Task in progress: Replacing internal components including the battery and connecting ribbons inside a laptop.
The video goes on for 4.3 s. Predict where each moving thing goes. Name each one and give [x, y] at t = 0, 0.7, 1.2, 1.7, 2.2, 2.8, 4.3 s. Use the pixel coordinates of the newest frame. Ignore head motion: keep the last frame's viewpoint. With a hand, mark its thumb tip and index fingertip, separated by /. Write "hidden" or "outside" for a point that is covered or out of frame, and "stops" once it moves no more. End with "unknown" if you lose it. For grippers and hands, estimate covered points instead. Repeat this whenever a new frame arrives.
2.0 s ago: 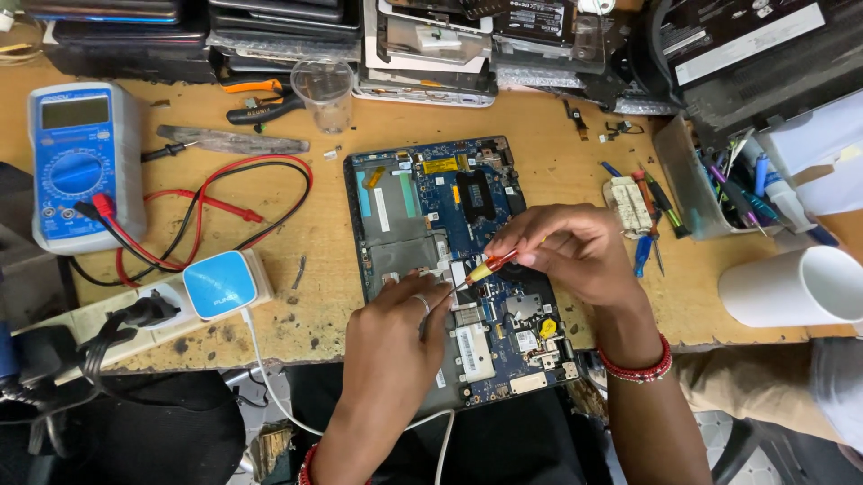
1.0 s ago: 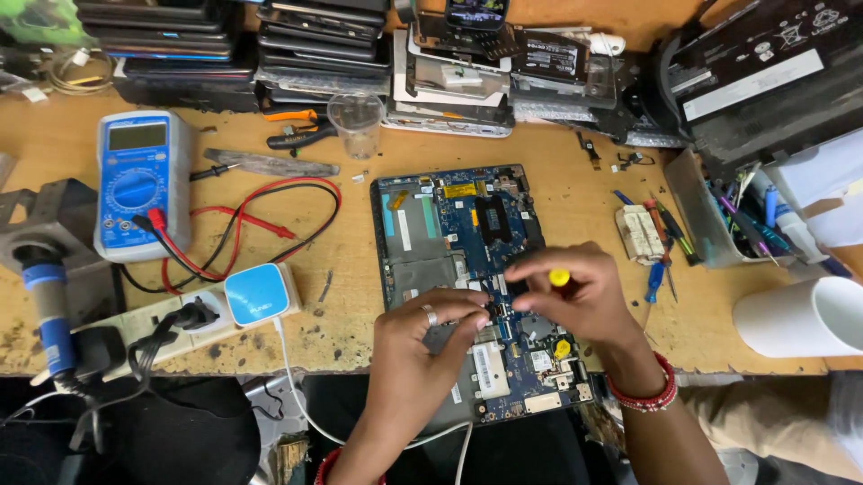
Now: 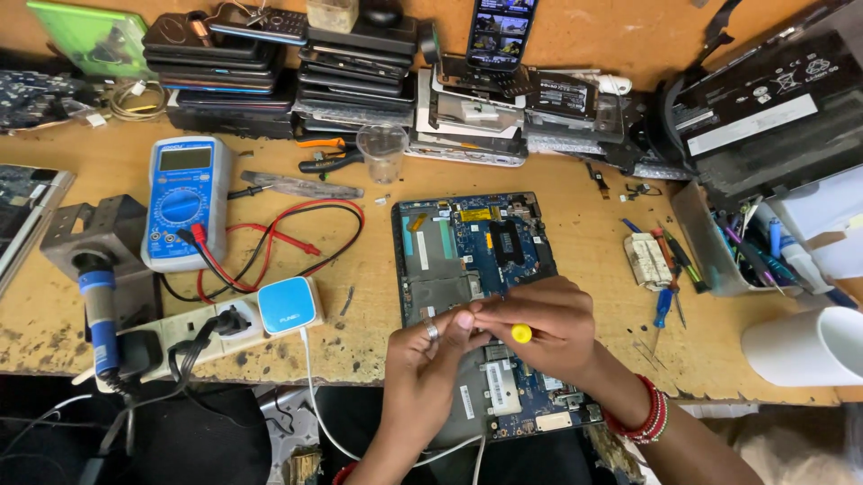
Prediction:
red and yellow screwdriver: [510, 330] [447, 257] [390, 131] [432, 140] [660, 372] [632, 393] hidden
left hand: [464, 319]/[488, 308] [421, 307]/[412, 265] [403, 317]/[392, 264] [423, 325]/[408, 268] [481, 368]/[467, 311] [514, 427]/[503, 348] [498, 400]/[492, 334]
right hand: [475, 324]/[473, 306] [419, 248]/[416, 237] [375, 138]/[378, 135] [401, 153]/[415, 146] [632, 343]/[620, 361] [621, 404]/[643, 374] [596, 410]/[572, 387]

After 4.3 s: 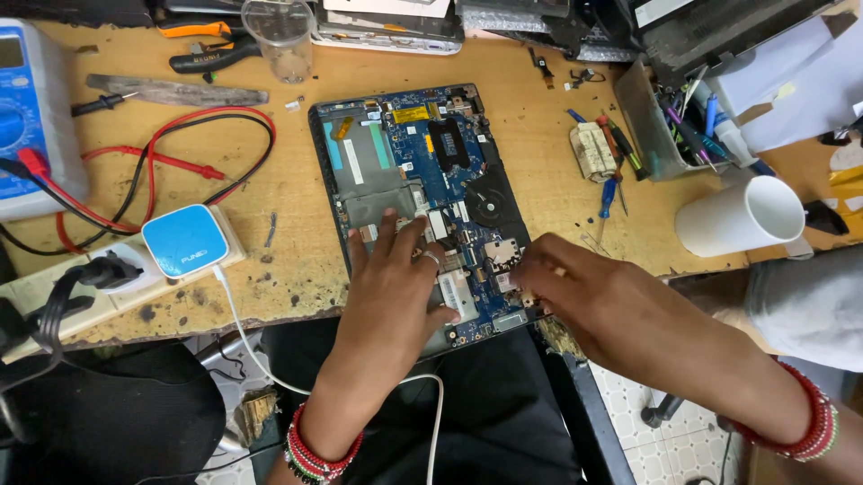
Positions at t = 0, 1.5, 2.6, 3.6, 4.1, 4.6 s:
left hand: [449, 316]/[437, 249] [455, 316]/[443, 246] [461, 315]/[460, 269] [476, 289]/[477, 277] [448, 263]/[447, 254] [435, 265]/[440, 260]
right hand: [551, 311]/[526, 292] [564, 319]/[534, 299] [562, 322]/[542, 300] [551, 324]/[521, 292] [543, 324]/[516, 298] [516, 307]/[530, 303]

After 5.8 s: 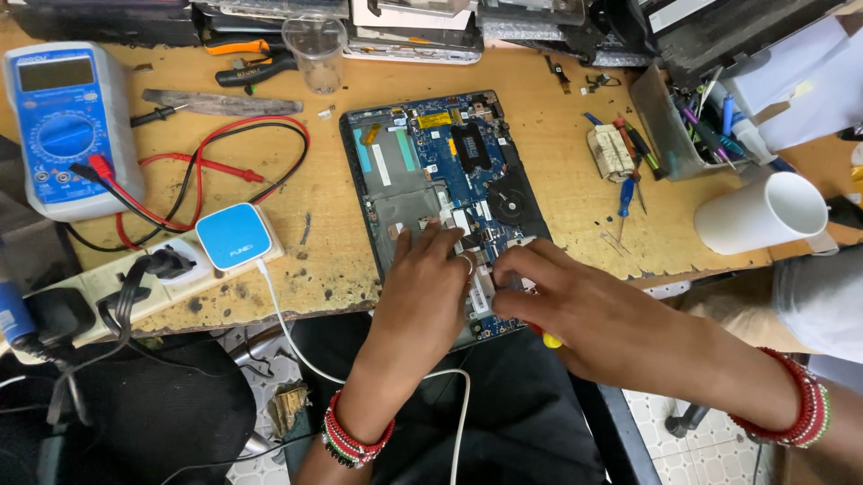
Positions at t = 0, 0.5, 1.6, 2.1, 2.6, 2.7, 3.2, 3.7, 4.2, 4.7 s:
red and yellow screwdriver: [539, 331] [533, 281] hidden hidden hidden hidden hidden hidden hidden [569, 267]
left hand: [458, 277]/[465, 268] [462, 278]/[469, 266] [470, 288]/[479, 275] [467, 298]/[484, 285] [475, 300]/[482, 289] [475, 299]/[485, 287] [467, 298]/[479, 292] [470, 293]/[491, 281] [479, 296]/[492, 288] [469, 276]/[480, 260]
right hand: [546, 336]/[506, 323] [523, 298]/[535, 269] [551, 313]/[535, 296] [541, 316]/[524, 301] [536, 303]/[533, 280] [540, 302]/[544, 287] [542, 309]/[529, 290] [546, 308]/[531, 288] [543, 311]/[529, 292] [583, 275]/[572, 261]

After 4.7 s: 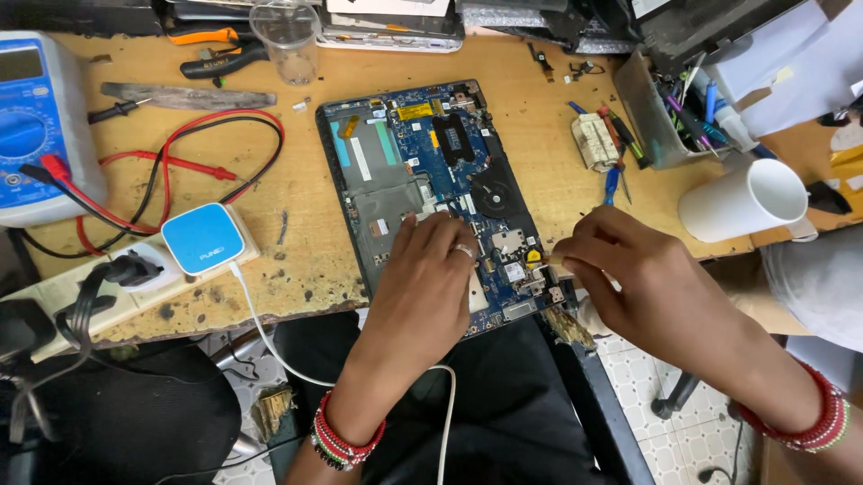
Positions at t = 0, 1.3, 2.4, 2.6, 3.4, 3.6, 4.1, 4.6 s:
red and yellow screwdriver: [558, 263] [575, 254] [596, 257] [596, 258] [581, 259] hidden hidden hidden
left hand: [456, 273]/[467, 256] [497, 293]/[497, 284] [501, 303]/[520, 285] [496, 301]/[520, 279] [478, 293]/[498, 267] [477, 292]/[497, 268] [487, 306]/[509, 287] [484, 304]/[516, 275]
right hand: [572, 271]/[561, 257] [585, 249]/[573, 246] [592, 262]/[600, 241] [583, 261]/[592, 244] [561, 269]/[580, 263] [567, 274]/[546, 260] [557, 274]/[549, 257] [561, 275]/[549, 251]

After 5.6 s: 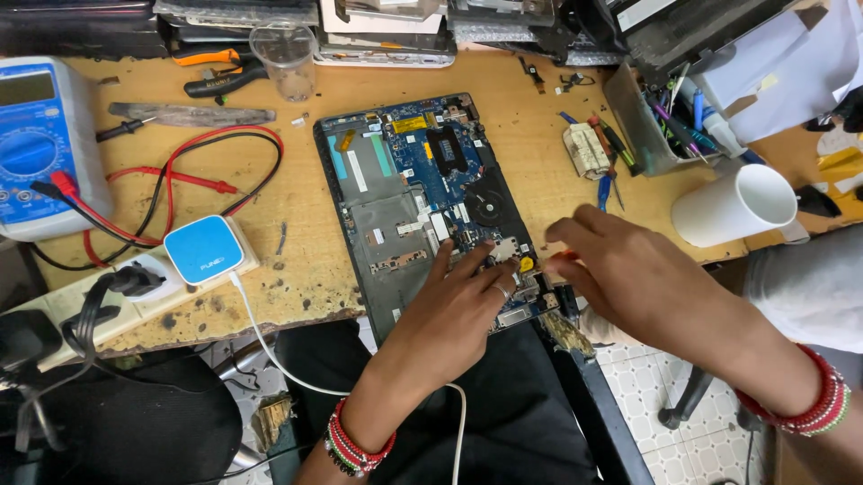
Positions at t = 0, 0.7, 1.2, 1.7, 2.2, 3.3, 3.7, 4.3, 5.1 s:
red and yellow screwdriver: [566, 257] [563, 264] [573, 252] [558, 269] [561, 267] [565, 250] [595, 274] [582, 283] [575, 282]
left hand: [476, 306]/[511, 273] [473, 307]/[506, 280] [476, 309]/[509, 277] [481, 309]/[508, 280] [478, 272]/[471, 272] [482, 273]/[475, 275] [489, 282]/[489, 274] [498, 290]/[501, 278] [495, 289]/[497, 277]
right hand: [557, 274]/[553, 253] [560, 279]/[547, 256] [571, 285]/[547, 272] [582, 283]/[559, 270] [583, 271]/[573, 261] [571, 261]/[555, 237] [575, 293]/[576, 275] [547, 295]/[547, 280] [537, 295]/[544, 285]

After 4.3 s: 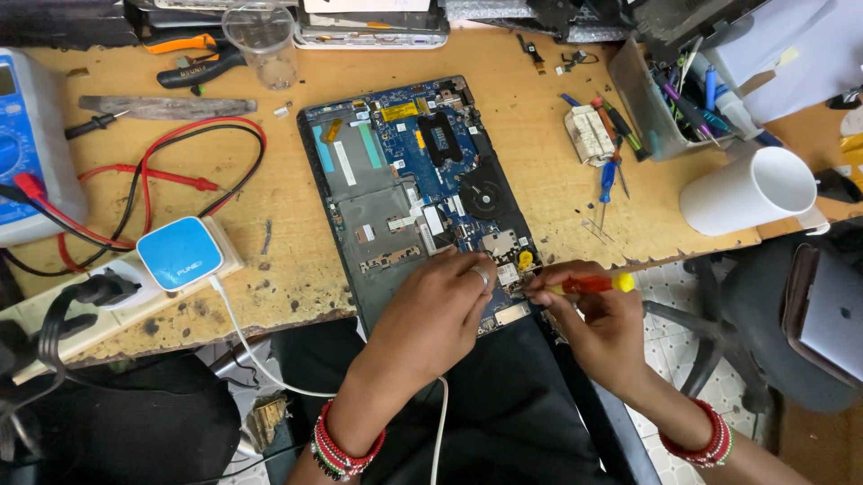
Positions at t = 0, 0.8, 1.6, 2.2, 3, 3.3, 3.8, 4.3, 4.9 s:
red and yellow screwdriver: [580, 284] [572, 284] [584, 280] [581, 283] [570, 302] [590, 292] [581, 304] [573, 300] [571, 299]
right hand: [542, 296]/[543, 281] [532, 297]/[539, 286] [541, 291]/[552, 279] [538, 293]/[548, 283] [532, 297]/[543, 289] [545, 294]/[556, 284] [542, 302]/[554, 294] [538, 277]/[538, 262] [533, 282]/[527, 265]

